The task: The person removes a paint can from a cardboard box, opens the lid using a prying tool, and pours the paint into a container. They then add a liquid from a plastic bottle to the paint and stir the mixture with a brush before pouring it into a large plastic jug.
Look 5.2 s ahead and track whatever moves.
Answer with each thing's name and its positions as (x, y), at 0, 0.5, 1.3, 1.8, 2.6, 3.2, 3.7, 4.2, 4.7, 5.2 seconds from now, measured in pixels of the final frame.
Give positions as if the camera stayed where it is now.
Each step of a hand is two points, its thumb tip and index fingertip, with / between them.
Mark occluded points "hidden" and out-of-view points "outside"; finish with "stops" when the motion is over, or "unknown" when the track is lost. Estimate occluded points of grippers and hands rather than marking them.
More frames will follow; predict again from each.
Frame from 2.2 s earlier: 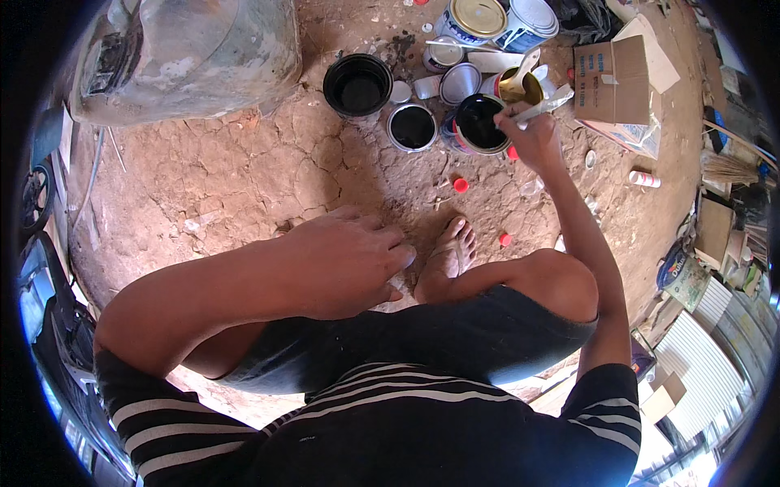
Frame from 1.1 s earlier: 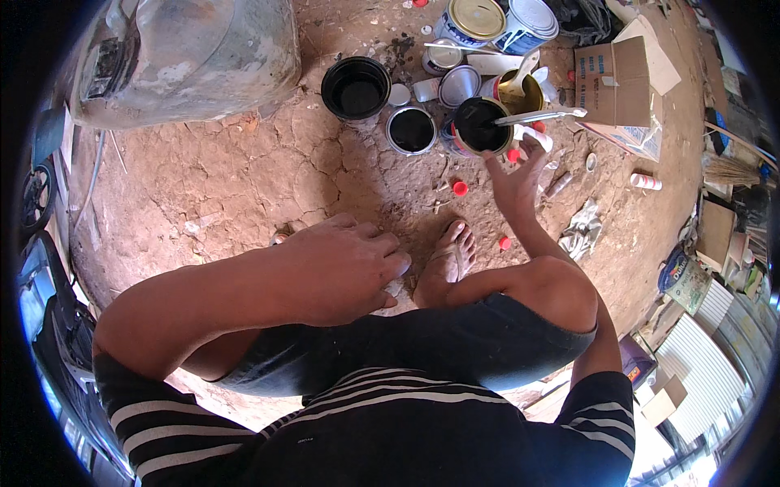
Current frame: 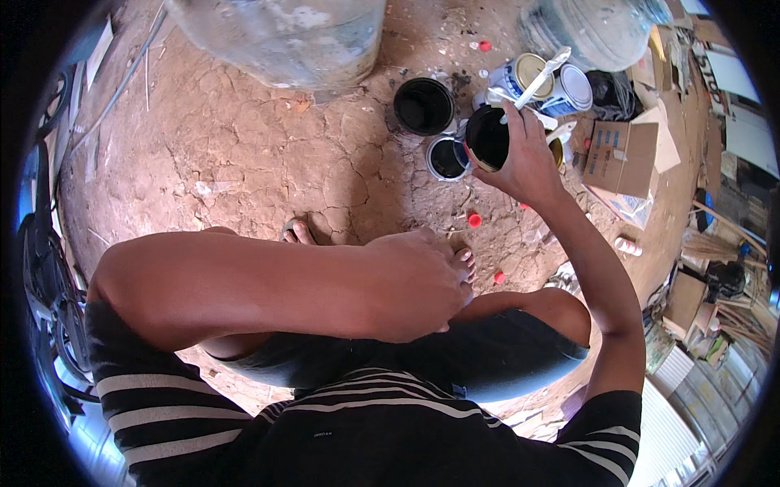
blue and red can of black paint: (489, 136) (466, 118) (452, 114) (454, 115) (482, 107) (463, 44) (457, 64) stops
white stirring stick: (536, 82) (478, 49) (452, 46) (457, 45) (543, 63) (529, 20) (498, 32) (493, 31) (501, 46) (488, 64)
left hand: (435, 326)/(449, 291) (432, 334)/(445, 312) (424, 336)/(442, 318) (426, 336)/(440, 318) (433, 334)/(438, 314) (433, 336)/(450, 298) (430, 329)/(447, 285) stops
right hand: (481, 170)/(509, 102) (473, 151)/(472, 82) (469, 149)/(458, 80) (470, 149)/(459, 80) (488, 141)/(509, 67) (453, 61)/(505, 23) (473, 64)/(491, 38) (468, 34)/(482, 40) (479, 41)/(490, 59) (486, 35)/(492, 53)

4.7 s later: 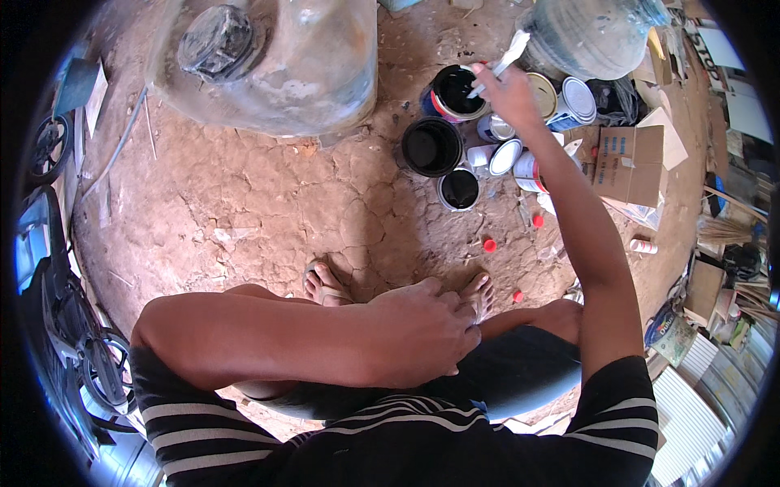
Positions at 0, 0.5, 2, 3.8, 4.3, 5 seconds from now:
white stirring stick: (498, 69) (487, 94) (436, 90) (436, 90) (440, 83) (235, 248)
black plastic mixing cup: (431, 146) (431, 146) (431, 146) (431, 146) (417, 143) (286, 279)
round paint can lid, black on one side: (458, 189) (458, 189) (453, 186) (461, 88) stops
left hand: (450, 370)/(463, 330) (454, 370)/(466, 331) (417, 333)/(424, 299) (439, 311)/(437, 270) (476, 410)/(466, 371) (470, 437)/(461, 414)
right hand: (476, 67)/(489, 82) (483, 65)/(490, 80) (437, 204)/(460, 162) (461, 123)/(469, 100) (413, 165)/(429, 107) (307, 280)/(259, 260)

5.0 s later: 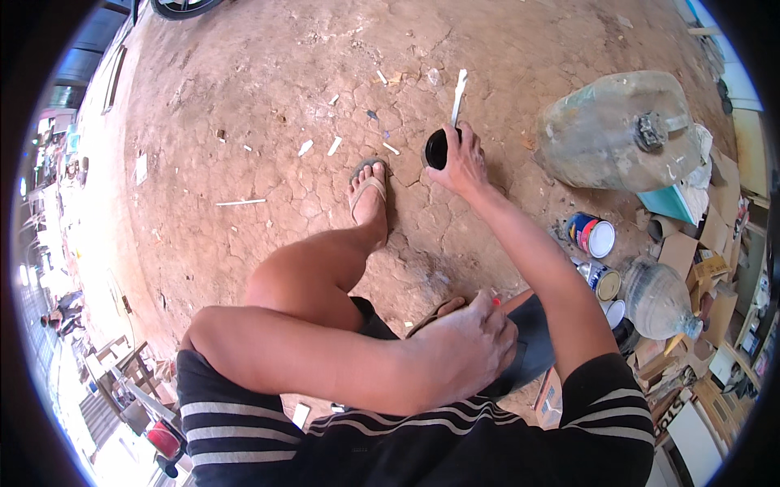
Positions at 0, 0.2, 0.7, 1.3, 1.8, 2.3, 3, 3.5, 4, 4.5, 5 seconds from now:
white stirring stick: (458, 100) (444, 84) (452, 90) (441, 92) stops
black plastic mixing cup: (440, 150) (430, 132) (438, 133) stops
large translucent jerrycan: (615, 131) (615, 131) (615, 131) (615, 131) (606, 118) (603, 127) (563, 166) (548, 167) (552, 151) (560, 143) (560, 142)
grey paint-stained jerrycan cap: (651, 130) (651, 130) (651, 130) (651, 130) (620, 118) (648, 126) (581, 137) (536, 121) (511, 99) (486, 95) (485, 94)
left hand: (478, 361)/(495, 339) (478, 354)/(495, 327) (488, 318)/(499, 291) (488, 264)/(509, 234) (643, 169)/(645, 117) (667, 144)/(637, 104) (602, 153)/(568, 114) (554, 124)/(525, 99) (520, 93)/(509, 88) (489, 86)/(491, 86) (486, 84)/(490, 86)
right hand: (435, 168)/(450, 122) (423, 147)/(436, 110) (435, 150)/(444, 105) (688, 142)/(717, 146) (678, 140)/(687, 144) (659, 150)/(684, 164) (649, 132)/(624, 135) (640, 132)/(618, 137) (655, 142)/(638, 147) (667, 147)/(654, 155) (668, 147)/(657, 157)

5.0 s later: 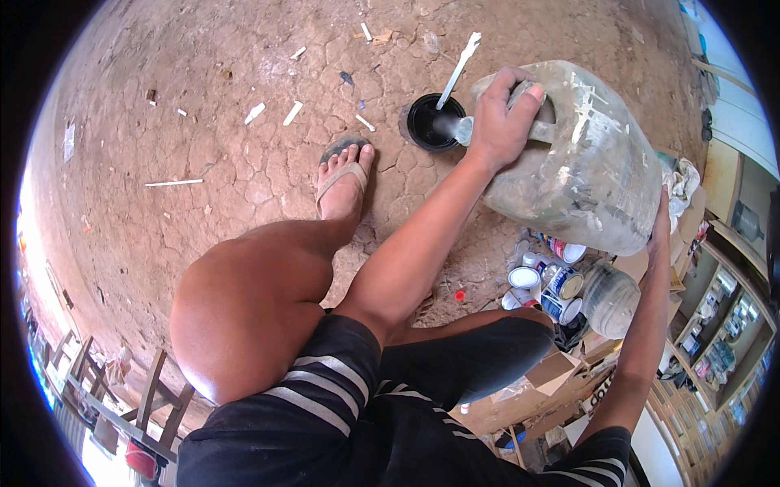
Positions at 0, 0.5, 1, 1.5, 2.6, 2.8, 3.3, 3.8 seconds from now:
large translucent jerrycan: (569, 157) (567, 157) (569, 155) (565, 157) (638, 190) (644, 196) (633, 208) (653, 228)
grey paint-stained jerrycan cap: (522, 96) (515, 95) (515, 93) (522, 99) (627, 181) (629, 181) (652, 194) (669, 220)
left hand: (537, 92)/(531, 89) (528, 92)/(525, 90) (528, 91)/(524, 90) (537, 96)/(532, 92) (653, 204)/(650, 165) (646, 206)/(650, 168) (655, 229)/(673, 193) (513, 310)/(510, 266)
right hand: (665, 185)/(647, 185) (665, 184)/(647, 181) (667, 183)/(648, 184) (662, 182)/(643, 180) (678, 199)/(675, 182) (686, 208)/(674, 191) (670, 233)/(666, 226) (541, 169)/(574, 149)

